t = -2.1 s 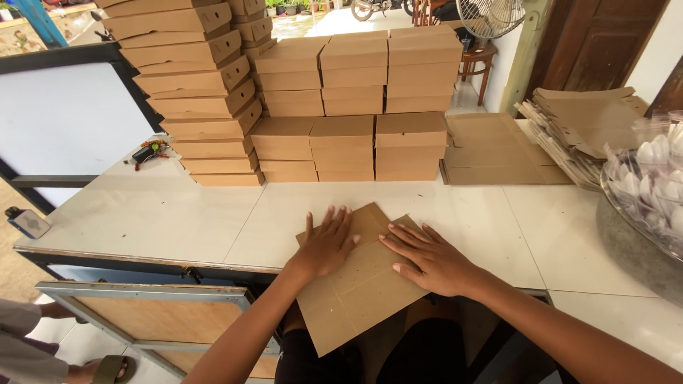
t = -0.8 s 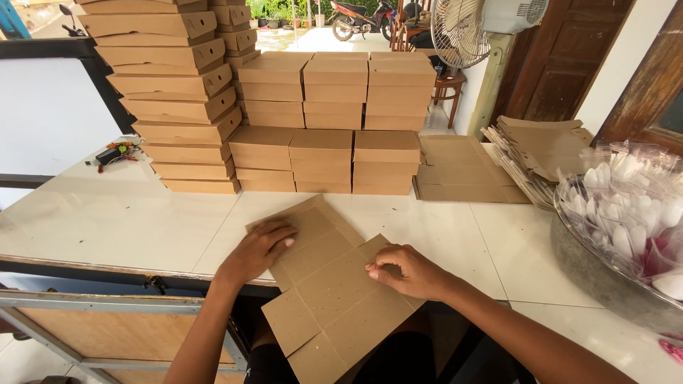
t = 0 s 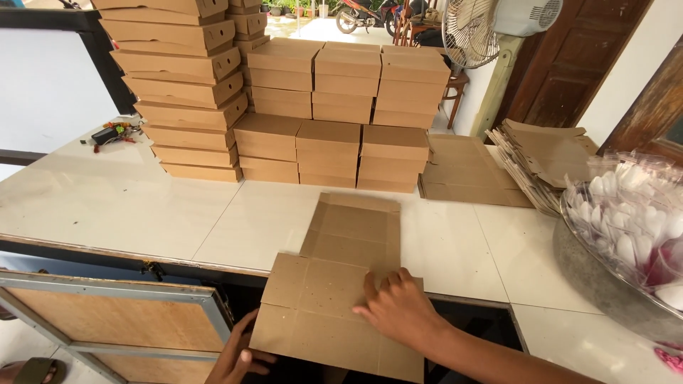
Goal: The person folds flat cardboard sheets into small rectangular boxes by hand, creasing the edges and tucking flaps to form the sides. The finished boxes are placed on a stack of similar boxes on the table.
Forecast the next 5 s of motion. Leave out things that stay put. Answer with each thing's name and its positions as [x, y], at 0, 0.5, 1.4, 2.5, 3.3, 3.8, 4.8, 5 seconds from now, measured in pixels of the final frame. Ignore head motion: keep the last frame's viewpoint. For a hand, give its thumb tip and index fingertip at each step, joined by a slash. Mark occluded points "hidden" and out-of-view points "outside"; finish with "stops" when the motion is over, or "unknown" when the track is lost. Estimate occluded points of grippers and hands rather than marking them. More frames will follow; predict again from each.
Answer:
brown cardboard box blank: [341, 288] [346, 287] [368, 261] [385, 266] [387, 265] [380, 267] [375, 273] [376, 273]
left hand: [247, 346]/[255, 311] [259, 263]/[252, 258] [334, 226]/[323, 221] [364, 225]/[358, 200] [391, 231]/[395, 216] [392, 239]/[392, 238] [396, 259]/[408, 246] [394, 259]/[409, 244]
right hand: [353, 311]/[371, 273] [372, 275]/[363, 245] [378, 265]/[371, 240] [404, 244]/[412, 211] [403, 242]/[412, 213] [404, 237]/[411, 212] [420, 231]/[406, 209] [421, 232]/[407, 212]

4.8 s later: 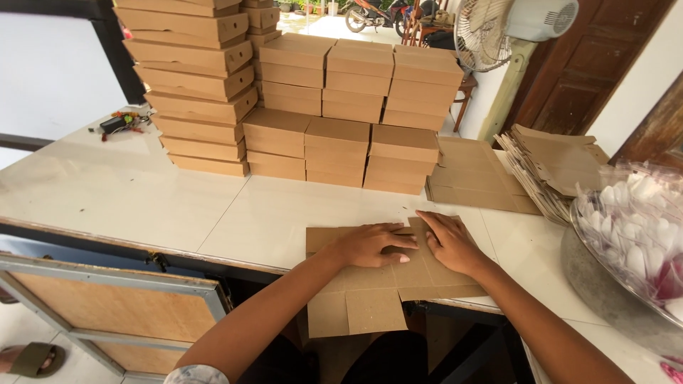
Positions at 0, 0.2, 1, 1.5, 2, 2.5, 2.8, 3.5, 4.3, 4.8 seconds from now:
brown cardboard box blank: [384, 273] [384, 273] [386, 273] [386, 271] [386, 271] [390, 273] [388, 271] [391, 271] [362, 298] [281, 302]
left hand: [407, 260]/[419, 247] [404, 260]/[420, 245] [395, 231]/[402, 225] [407, 244]/[411, 229] [402, 243]/[410, 231] [402, 243]/[411, 232] [402, 244]/[412, 234] [403, 245]/[413, 233] [303, 300]/[305, 263] [162, 309]/[198, 291]
right hand: [430, 234]/[416, 211] [430, 235]/[417, 214] [423, 233]/[423, 220] [407, 243]/[413, 224] [411, 256]/[410, 229] [436, 225]/[447, 210] [440, 225]/[446, 216] [433, 250]/[427, 232] [413, 267]/[400, 242] [311, 245]/[293, 227]

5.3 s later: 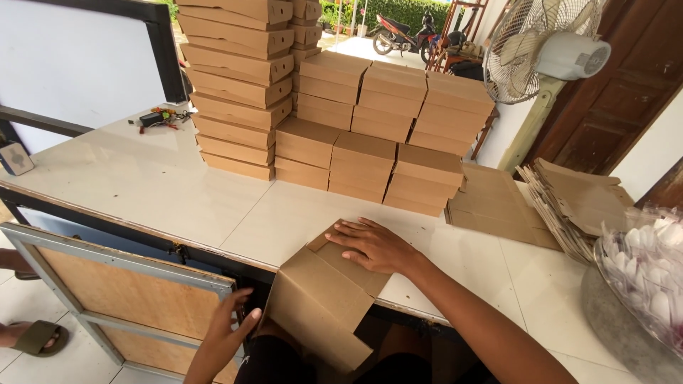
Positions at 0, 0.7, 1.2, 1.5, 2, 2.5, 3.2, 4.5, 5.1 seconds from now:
brown cardboard box blank: [326, 293] [356, 322] [354, 317] [337, 299] [302, 272] [356, 276] [368, 256] [362, 250] [369, 252]
left hand: [256, 311]/[253, 292] [273, 330]/[301, 324] [336, 350]/[346, 323] [313, 314]/[325, 307] [308, 299]/[303, 284] outside [385, 250]/[375, 223] [386, 220]/[388, 202] [391, 238]/[390, 231]
right hand: [344, 253]/[326, 236] [388, 267]/[388, 243] [353, 245]/[347, 221] [345, 232]/[340, 209] [381, 254]/[383, 228] [421, 237]/[428, 235] [415, 246]/[412, 240] [409, 241]/[410, 223] [414, 252]/[389, 236]

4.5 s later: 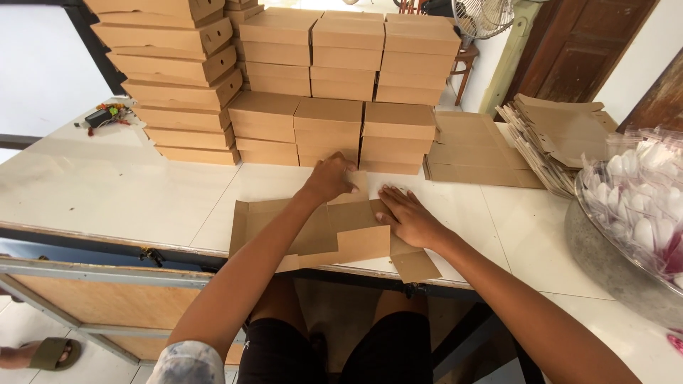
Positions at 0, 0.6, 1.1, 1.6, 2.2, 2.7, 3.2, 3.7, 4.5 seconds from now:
left hand: [355, 193]/[355, 173] [356, 215]/[357, 205] [325, 211]/[319, 198] [318, 226]/[318, 210] [311, 209]/[315, 197] [292, 211]/[300, 188] [285, 215]/[294, 215] [270, 199]/[266, 185] [261, 196]/[265, 199]
right hand: [377, 214]/[378, 193] [381, 227]/[353, 214] [379, 233]/[359, 218] [382, 231]/[359, 217] [386, 223]/[363, 217] [408, 209]/[367, 206] [381, 255]/[363, 214] [381, 255]/[366, 218] [377, 251]/[364, 219]

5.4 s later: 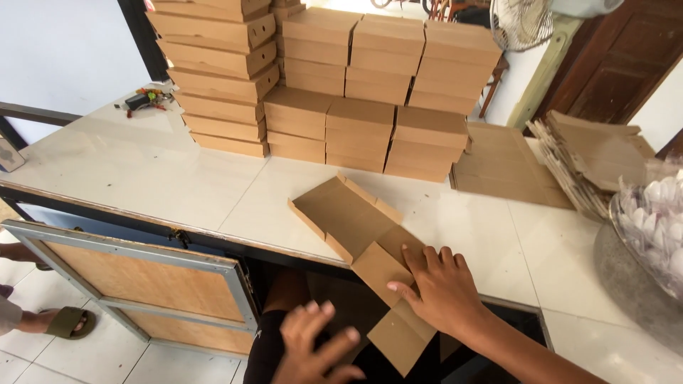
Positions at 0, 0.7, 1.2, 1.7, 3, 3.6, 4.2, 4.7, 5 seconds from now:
brown cardboard box blank: [368, 245] [363, 258] [355, 251] [347, 236] [344, 225] [333, 221] [343, 233] [352, 228] [349, 211]
left hand: [364, 373]/[355, 335] [393, 353]/[360, 306] [370, 342]/[357, 331] [333, 283]/[316, 231] [332, 278]/[339, 218] [298, 244]/[297, 184] [304, 261]/[295, 202] [309, 262]/[281, 208] [316, 257]/[310, 205]
right hand: [390, 285]/[407, 245] [420, 254]/[416, 226] [385, 298]/[387, 242] [386, 295]/[382, 228] [375, 236]/[377, 214] [359, 230]/[360, 191] [392, 242]/[396, 195] [393, 235]/[389, 185] [386, 202]/[390, 178]

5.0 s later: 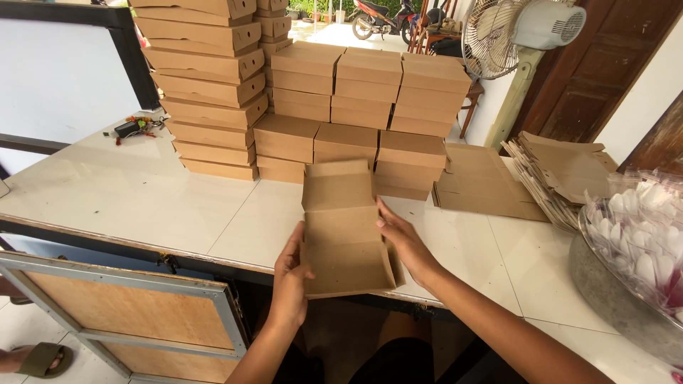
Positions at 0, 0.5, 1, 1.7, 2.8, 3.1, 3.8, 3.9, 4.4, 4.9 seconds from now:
brown cardboard box blank: [341, 229] [344, 225] [348, 233] [356, 235] [347, 245] [345, 245] [340, 254] [340, 251] [338, 248] [344, 245]
left hand: [310, 276]/[303, 224] [320, 277]/[292, 212] [329, 274]/[308, 214] [346, 274]/[327, 240] [309, 220]/[312, 212] [303, 219]/[305, 215] [306, 230]/[306, 220] [304, 230]/[306, 219] [308, 230]/[305, 212] [304, 222]/[303, 192]
right hand: [376, 219]/[380, 197] [389, 267]/[378, 198] [387, 267]/[363, 209] [397, 257]/[380, 204] [396, 273]/[365, 217] [393, 275]/[362, 222] [396, 277]/[367, 218] [395, 281]/[362, 220] [393, 272]/[364, 222] [392, 270]/[390, 203]

